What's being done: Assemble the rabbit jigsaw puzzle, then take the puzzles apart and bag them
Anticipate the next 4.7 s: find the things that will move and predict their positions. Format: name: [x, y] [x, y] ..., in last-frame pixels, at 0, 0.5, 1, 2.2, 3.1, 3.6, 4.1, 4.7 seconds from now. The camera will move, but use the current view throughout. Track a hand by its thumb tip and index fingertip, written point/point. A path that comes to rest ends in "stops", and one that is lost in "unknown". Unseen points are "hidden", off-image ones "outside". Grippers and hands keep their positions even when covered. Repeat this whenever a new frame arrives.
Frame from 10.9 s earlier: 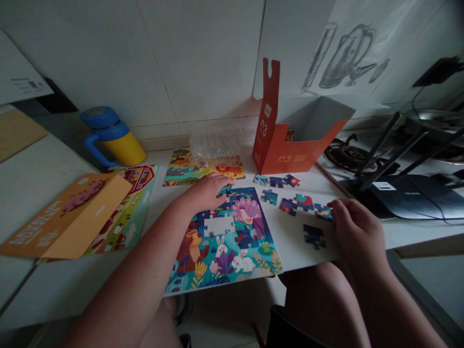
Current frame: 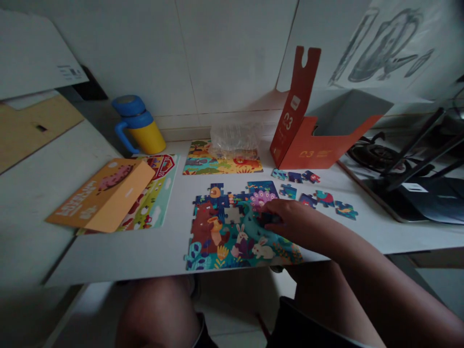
dark blue puzzle piece: [266, 218] [231, 210] [223, 210] stops
navy edge puzzle piece: [335, 230] [335, 230] [335, 230] [335, 230] [326, 231] [258, 173] [251, 181] [247, 187]
right hand: [267, 226]/[261, 215] [237, 212]/[237, 208] [232, 215]/[227, 208] [284, 228]/[277, 227] [324, 229]/[331, 228] [259, 170]/[257, 169] [256, 179]/[252, 179] [251, 185]/[246, 185]

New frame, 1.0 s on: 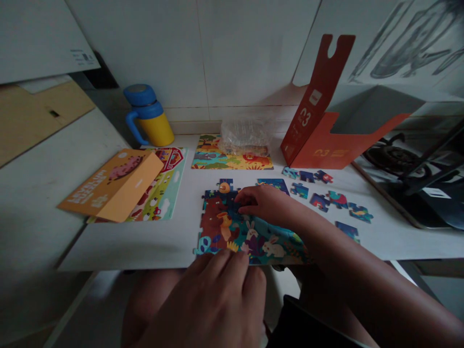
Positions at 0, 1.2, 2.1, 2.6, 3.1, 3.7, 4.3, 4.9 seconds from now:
navy edge puzzle piece: [347, 231] [347, 231] [339, 232] [271, 170] [262, 178] [258, 184] [246, 213] [248, 215]
right hand: [242, 211]/[237, 204] [297, 227]/[289, 225] [337, 230]/[344, 229] [272, 166]/[269, 166] [267, 175]/[262, 176] [262, 182]/[257, 181] [254, 221]/[244, 214] [254, 225]/[244, 217]

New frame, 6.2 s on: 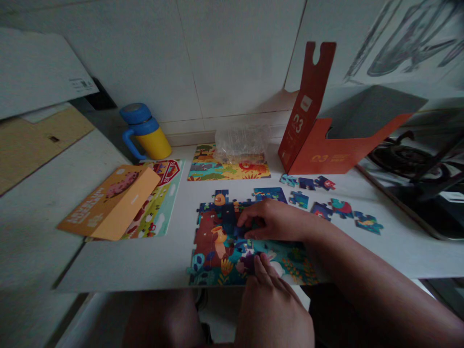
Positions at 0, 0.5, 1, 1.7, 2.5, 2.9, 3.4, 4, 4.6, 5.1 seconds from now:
navy edge puzzle piece: [241, 230] [238, 217] [239, 217] [226, 210] [207, 196] [206, 196] [206, 197] [207, 197] hidden hidden
light blue patterned puzzle piece: [289, 181] [289, 181] [289, 181] [289, 181] [289, 181] [289, 181] [289, 181] [291, 179] [257, 187] [224, 195]
right hand: [248, 239]/[240, 230] [248, 218]/[238, 214] [249, 211]/[238, 213] [245, 214]/[242, 210] [248, 209]/[246, 210] [249, 210]/[247, 211] [250, 211]/[246, 213] [291, 183]/[298, 182] [259, 190]/[262, 189] [246, 196]/[249, 197]

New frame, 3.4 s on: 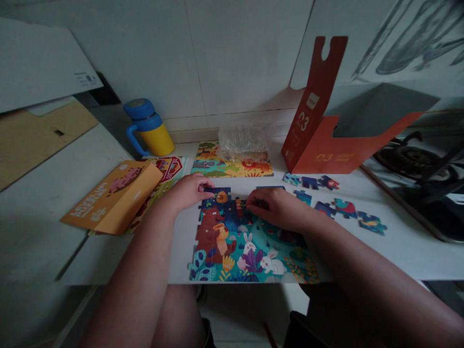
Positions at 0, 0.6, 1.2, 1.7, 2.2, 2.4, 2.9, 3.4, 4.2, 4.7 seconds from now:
light blue patterned puzzle piece: [291, 180] [294, 178] [261, 185] [227, 192] [195, 195] [196, 196] [195, 194] [198, 185] [198, 183] [181, 261]
left hand: [213, 195]/[213, 190] [213, 191]/[214, 190] [222, 181]/[223, 181] [227, 192]/[228, 186] [201, 192]/[200, 189] [201, 192]/[199, 191] [199, 187]/[201, 187] [198, 181]/[199, 179] [198, 187]/[197, 178] [175, 256]/[178, 248]
right hand: [252, 209]/[249, 210] [294, 182]/[301, 181] [263, 188]/[265, 187] [249, 193]/[252, 194] [264, 181]/[269, 186] [263, 182]/[268, 187] [263, 184]/[267, 188] [261, 186]/[265, 191] [261, 189]/[265, 193] [259, 195]/[263, 199]

